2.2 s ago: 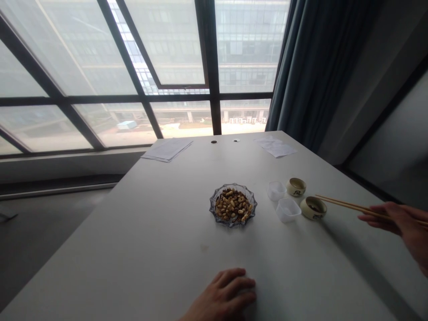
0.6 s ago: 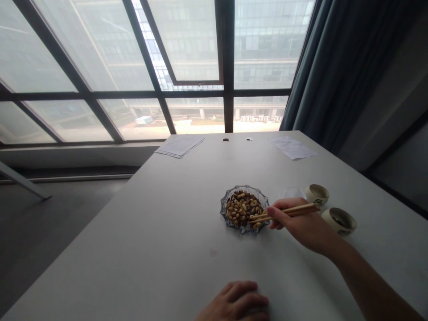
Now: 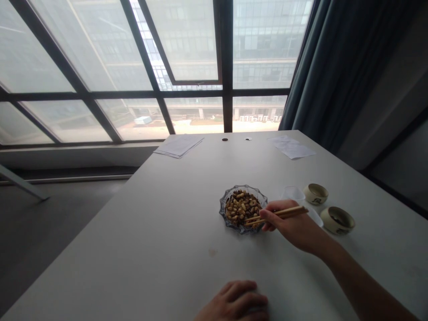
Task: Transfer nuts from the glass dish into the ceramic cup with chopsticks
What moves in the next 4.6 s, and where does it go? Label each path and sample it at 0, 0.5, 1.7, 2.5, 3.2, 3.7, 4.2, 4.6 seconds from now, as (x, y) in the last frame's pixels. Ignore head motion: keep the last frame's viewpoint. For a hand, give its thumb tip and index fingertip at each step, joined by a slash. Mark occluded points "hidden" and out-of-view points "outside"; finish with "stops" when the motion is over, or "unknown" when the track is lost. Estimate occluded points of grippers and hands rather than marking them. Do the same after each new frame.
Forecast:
pair of wooden chopsticks: (277, 216) (275, 215) (274, 216) (418, 248) outside (324, 230) (280, 221) (281, 220)
right hand: (259, 210)/(262, 223) (258, 209)/(259, 222) (256, 209)/(258, 222) outside outside (305, 220)/(301, 233) (264, 219)/(273, 235) (267, 214)/(272, 231)

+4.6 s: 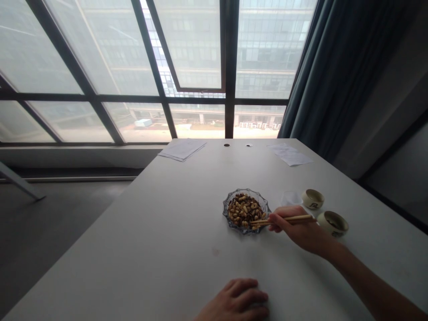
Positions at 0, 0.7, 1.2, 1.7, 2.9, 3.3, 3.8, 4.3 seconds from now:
pair of wooden chopsticks: (282, 220) (392, 247) (407, 263) (423, 279) (279, 218) (282, 220) (349, 219) hidden
right hand: (269, 215)/(273, 231) (409, 240)/(391, 244) unknown

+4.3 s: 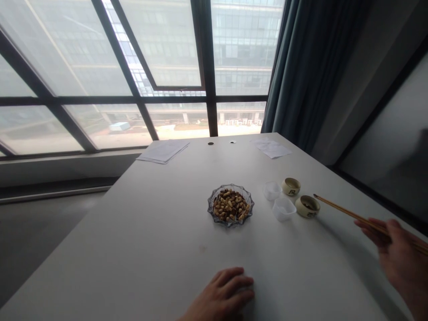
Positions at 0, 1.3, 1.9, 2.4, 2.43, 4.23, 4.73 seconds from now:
pair of wooden chopsticks: hidden (280, 211) (259, 206) (261, 210) (261, 210) hidden (374, 238)

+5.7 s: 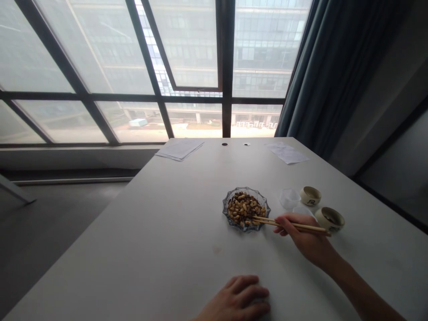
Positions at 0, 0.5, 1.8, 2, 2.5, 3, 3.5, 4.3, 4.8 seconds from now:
pair of wooden chopsticks: (290, 225) (288, 226) (287, 222) (288, 222) (381, 226) (423, 267) (420, 270) (311, 232) (276, 206)
small dark nut: hidden hidden hidden hidden (296, 193) (333, 214) hidden hidden hidden
right hand: (277, 217)/(274, 227) (275, 217)/(272, 227) (276, 212)/(272, 220) (278, 211)/(274, 219) (371, 208)/(357, 213) (411, 246)/(395, 249) (407, 248)/(389, 247) (297, 220)/(290, 227) (264, 199)/(269, 216)

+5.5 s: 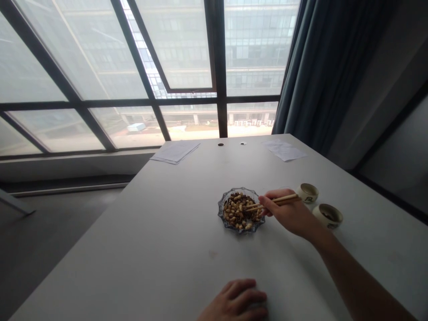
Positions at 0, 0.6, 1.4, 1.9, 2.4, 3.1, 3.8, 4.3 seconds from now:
pair of wooden chopsticks: (272, 202) (274, 205) (279, 198) (279, 200) (278, 202) (275, 203) (272, 207) (272, 207)

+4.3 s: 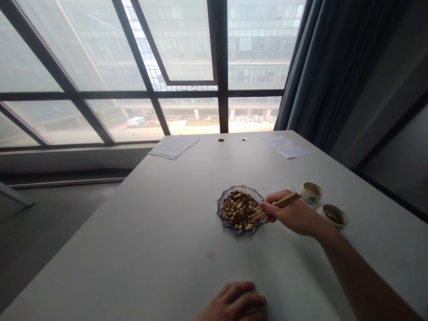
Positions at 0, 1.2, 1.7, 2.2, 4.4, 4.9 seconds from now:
pair of wooden chopsticks: (274, 208) (409, 225) (421, 257) (372, 232) (273, 209) (324, 198)
small dark nut: hidden (325, 197) (330, 214) hidden hidden hidden
right hand: (258, 204)/(263, 216) outside/(407, 221) (411, 239)/(404, 243) (337, 213)/(328, 217) (256, 203)/(261, 214) (299, 186)/(297, 197)

